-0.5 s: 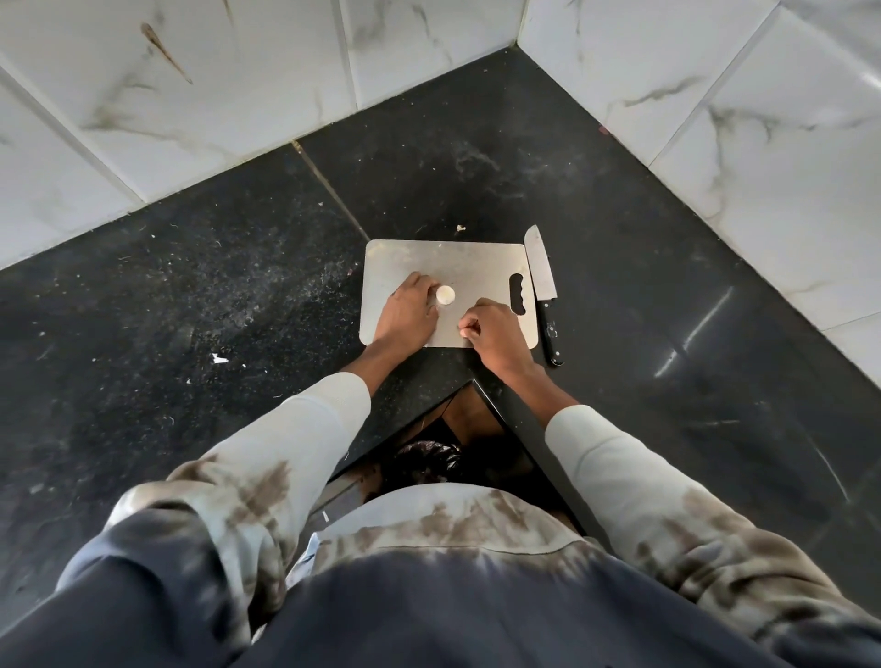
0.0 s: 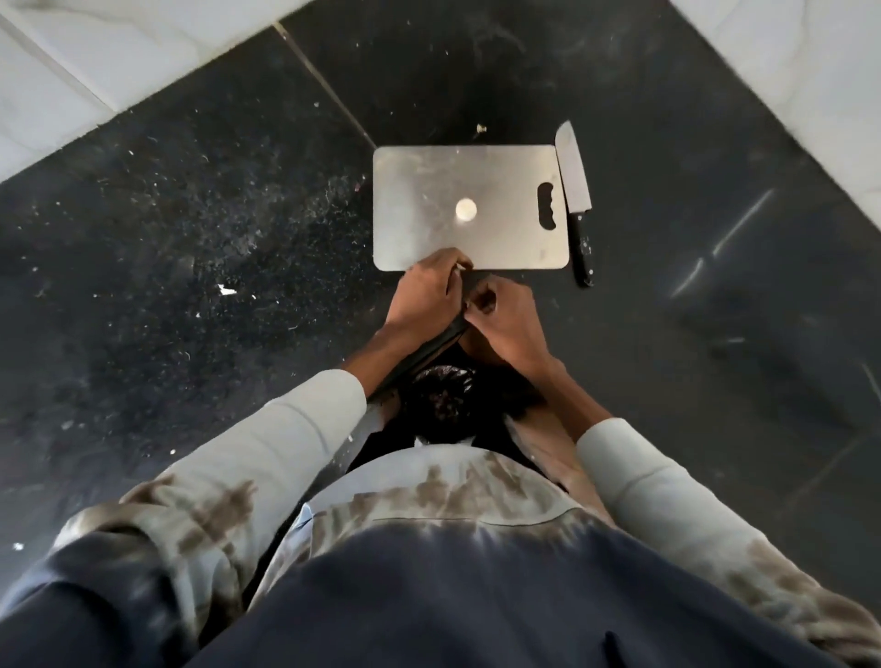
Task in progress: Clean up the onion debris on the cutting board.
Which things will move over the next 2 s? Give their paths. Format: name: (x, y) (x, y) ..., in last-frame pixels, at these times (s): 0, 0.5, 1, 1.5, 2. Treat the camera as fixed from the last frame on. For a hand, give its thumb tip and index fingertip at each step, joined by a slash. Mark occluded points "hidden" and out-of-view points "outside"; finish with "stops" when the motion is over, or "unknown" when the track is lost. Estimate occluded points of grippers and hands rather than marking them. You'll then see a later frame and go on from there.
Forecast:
small bits of onion debris: (472, 304) (468, 376) hidden hidden hidden
left hand: (450, 272)/(463, 270) (439, 282)/(451, 284) (425, 245)/(434, 220) (425, 224)/(434, 211) (453, 217)/(451, 193)
right hand: (467, 310)/(472, 309) (464, 385)/(469, 379) (467, 230)/(478, 205) (481, 207)/(491, 188) (573, 229)/(581, 235)

